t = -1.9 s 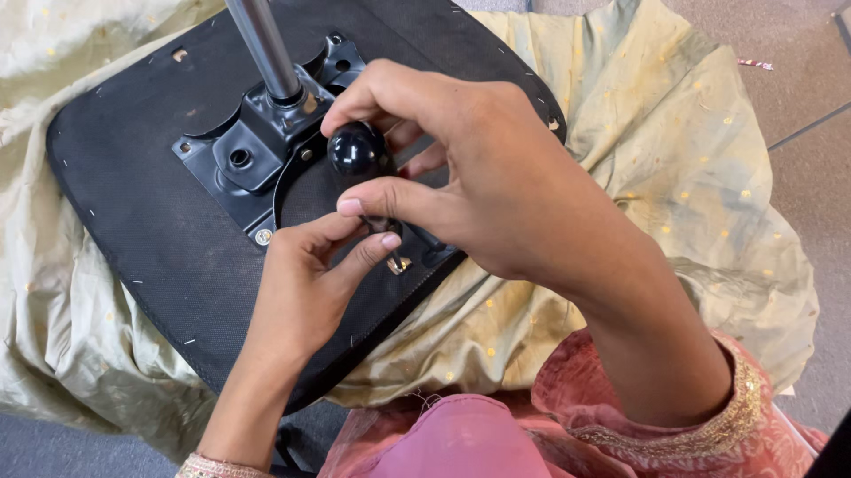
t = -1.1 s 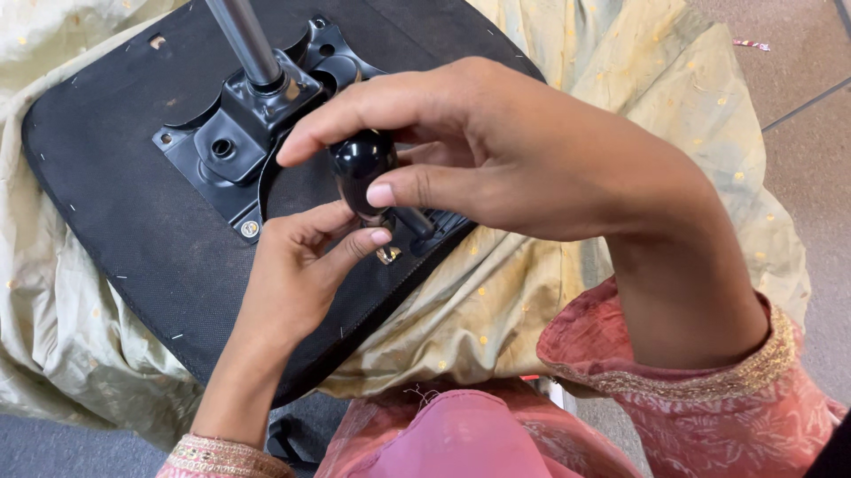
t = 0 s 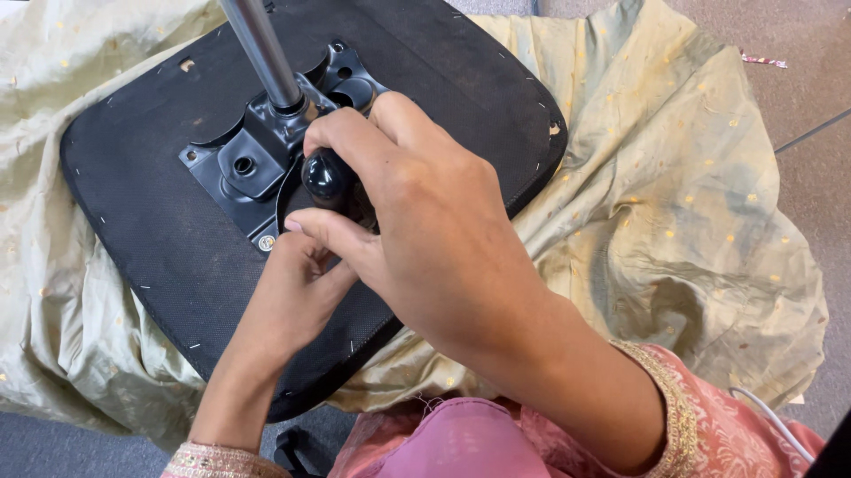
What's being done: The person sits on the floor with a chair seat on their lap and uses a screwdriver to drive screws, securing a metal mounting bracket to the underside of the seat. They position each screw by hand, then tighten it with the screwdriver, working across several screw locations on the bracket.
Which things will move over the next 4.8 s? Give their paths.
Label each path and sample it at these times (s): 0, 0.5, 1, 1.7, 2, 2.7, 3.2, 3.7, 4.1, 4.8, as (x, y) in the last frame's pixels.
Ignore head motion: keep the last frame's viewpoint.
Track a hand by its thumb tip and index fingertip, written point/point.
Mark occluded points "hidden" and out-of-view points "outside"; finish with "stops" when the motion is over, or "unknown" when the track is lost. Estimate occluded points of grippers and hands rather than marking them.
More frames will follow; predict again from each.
black-handled screwdriver: (332, 183) (339, 197) (331, 231) (396, 160) (495, 87) (552, 53) (533, 60) (474, 85) (472, 78) (471, 94)
silver screw: hidden hidden hidden hidden hidden hidden hidden (225, 106) (168, 87) (346, 151)
left hand: (369, 256)/(375, 255) (365, 267)/(366, 262) (369, 280)/(355, 291) (264, 176)/(283, 174) (198, 94)/(197, 90) (237, 122)/(228, 124) (238, 121)/(225, 126) (219, 109)/(216, 125) (159, 98)/(171, 113) (338, 153)/(341, 140)
right hand: (299, 225)/(316, 142) (292, 256)/(300, 169) (325, 282)/(293, 209) (361, 187)/(381, 112) (492, 46)/outside outside (568, 7)/outside (449, 88)/(480, 27) (448, 88)/(474, 32) (446, 102)/(471, 48)

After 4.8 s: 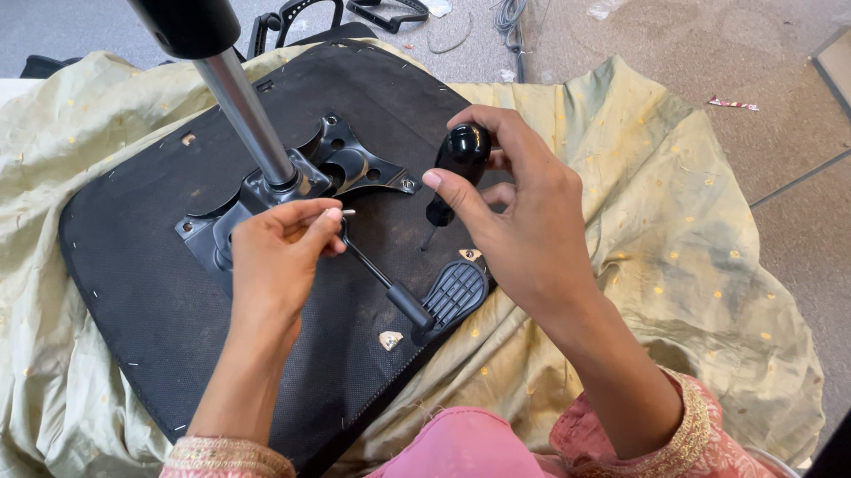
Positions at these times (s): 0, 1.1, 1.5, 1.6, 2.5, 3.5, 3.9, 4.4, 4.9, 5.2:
black-handled screwdriver: (455, 170) (466, 159) (469, 157) (468, 157) (466, 160) (331, 156) (321, 162) stops
silver screw: (344, 212) (404, 170) (404, 173) (406, 173) (403, 179) (405, 178) (403, 178) (403, 181) hidden hidden
left hand: (336, 215)/(340, 202) (398, 157)/(402, 163) (399, 163)/(402, 167) (401, 164)/(403, 169) (402, 171)/(400, 170) (385, 194)/(377, 177) (372, 194)/(360, 186) (375, 197)/(364, 198) stops
right hand: (432, 177)/(453, 132) (442, 167)/(465, 117) (444, 166)/(466, 119) (444, 165)/(466, 117) (446, 168)/(469, 118) (402, 100)/(396, 78) (408, 178)/(398, 167) (406, 178)/(400, 170) (393, 177)/(407, 172) (390, 172)/(407, 175)

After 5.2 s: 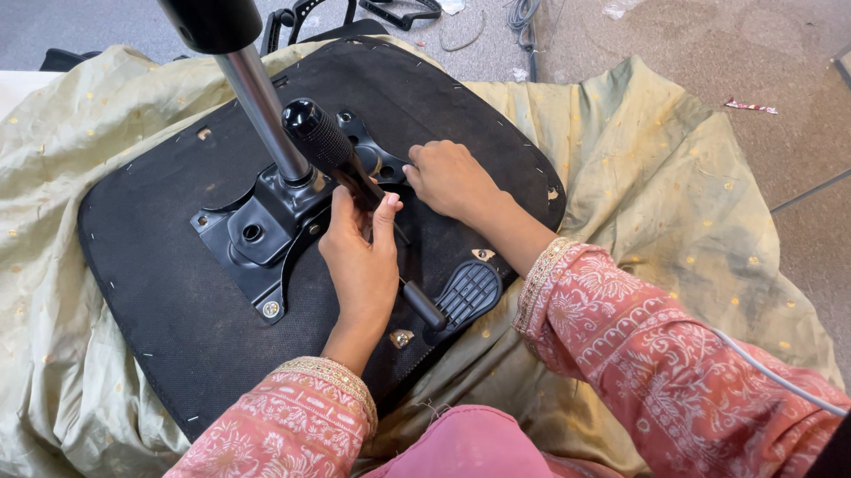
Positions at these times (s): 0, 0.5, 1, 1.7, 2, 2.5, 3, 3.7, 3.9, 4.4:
black-handled screwdriver: (339, 162) (341, 162) (337, 161) (341, 163) (341, 164) (338, 164) (338, 162) (341, 162) (341, 164) (366, 142)
left hand: (394, 195)/(381, 189) (395, 196)/(382, 189) (391, 194)/(378, 192) (394, 197)/(383, 192) (395, 196)/(382, 193) (393, 196)/(381, 196) (393, 195)/(381, 195) (393, 196)/(380, 196) (393, 197)/(378, 190) (410, 204)/(377, 170)
right hand: (406, 169)/(423, 172) (395, 165)/(432, 179) (419, 175)/(411, 167) (401, 167)/(425, 172) (401, 152)/(437, 171) (422, 178)/(414, 169) (407, 175)/(427, 172) (377, 135)/(391, 148) (353, 135)/(326, 128) (362, 166)/(340, 114)

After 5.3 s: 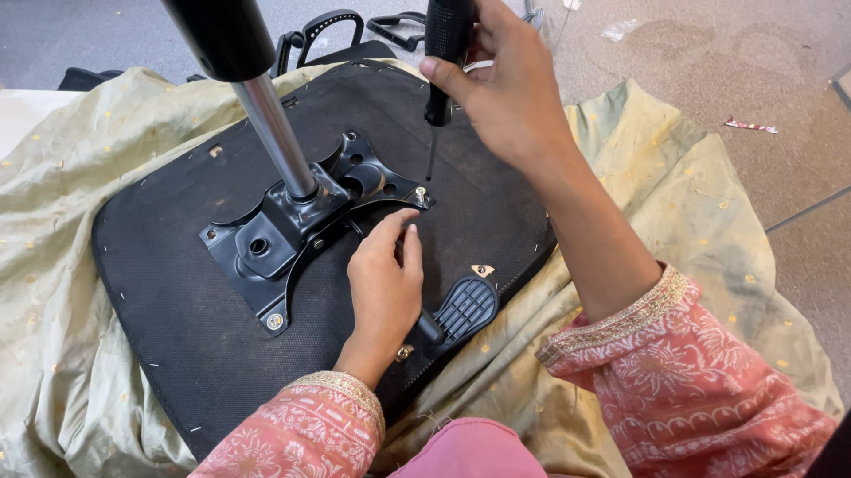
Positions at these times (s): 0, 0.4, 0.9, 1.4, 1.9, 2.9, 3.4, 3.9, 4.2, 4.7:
black-handled screwdriver: (443, 69) (432, 76) (431, 79) (432, 76) (426, 78) (425, 90) (419, 90) (410, 86) (409, 91) (401, 89)
left hand: (413, 229)/(413, 211) (412, 229)/(414, 213) (413, 230)/(416, 213) (413, 231)/(415, 215) (413, 233)/(415, 216) (418, 208)/(408, 187) (424, 134)/(407, 115) (426, 123)/(413, 110) (429, 126)/(415, 123) (419, 125)/(413, 117)
right hand: (427, 63)/(445, 22) (414, 82)/(435, 48) (415, 84)/(436, 49) (414, 83)/(436, 45) (408, 90)/(429, 46) (378, 105)/(426, 64) (363, 103)/(426, 67) (400, 91)/(386, 11) (392, 100)/(403, 44) (383, 105)/(393, 27)

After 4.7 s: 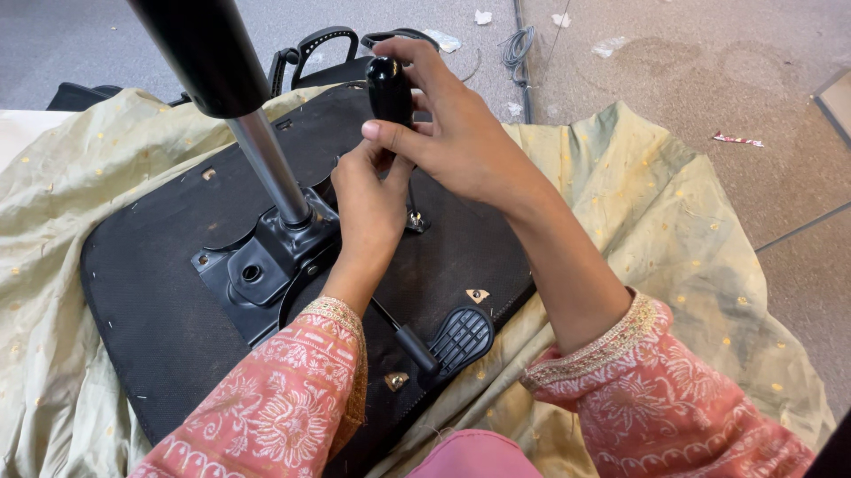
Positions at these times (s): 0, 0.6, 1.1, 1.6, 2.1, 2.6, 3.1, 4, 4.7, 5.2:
black-handled screwdriver: (394, 114) (403, 111) (406, 110) (399, 111) (404, 115) (400, 115) (411, 112) (412, 115) (410, 117) (396, 116)
right hand: (375, 132)/(384, 56) (371, 127)/(403, 76) (389, 123)/(407, 75) (375, 130)/(394, 61) (379, 132)/(403, 80) (389, 132)/(382, 63) (375, 124)/(406, 81) (372, 130)/(417, 102) (377, 135)/(413, 100) (389, 138)/(390, 66)

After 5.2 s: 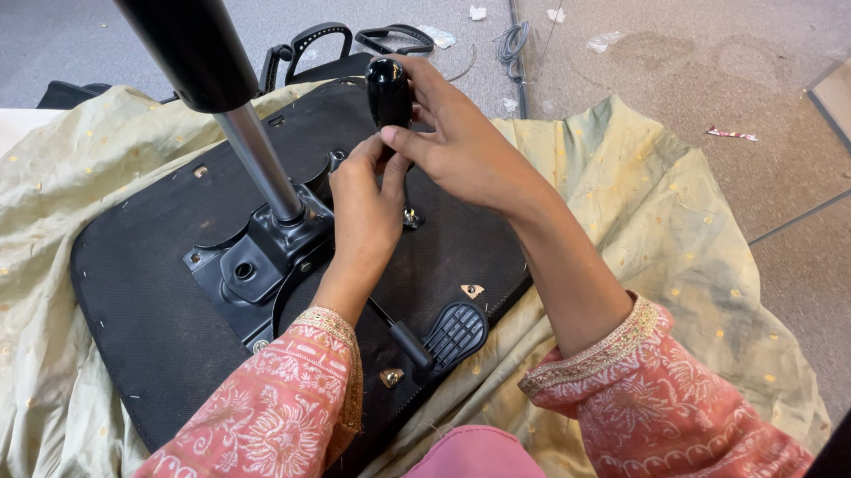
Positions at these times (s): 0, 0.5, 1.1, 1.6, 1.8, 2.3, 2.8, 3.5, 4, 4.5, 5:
left hand: (406, 150)/(401, 143) (410, 154)/(393, 140) (404, 147)/(388, 135) (409, 149)/(392, 126) (402, 144)/(393, 130) (413, 140)/(407, 131) (412, 140)/(401, 122) (409, 140)/(395, 121) (400, 133)/(401, 124) (412, 140)/(404, 128) (411, 138)/(399, 122)
right hand: (386, 135)/(387, 62) (374, 139)/(387, 83) (379, 127)/(374, 66) (364, 127)/(397, 84) (371, 133)/(381, 72) (370, 120)/(400, 91) (389, 117)/(399, 79) (391, 114)/(392, 65) (388, 126)/(388, 49) (378, 126)/(405, 76) (389, 121)/(394, 77)

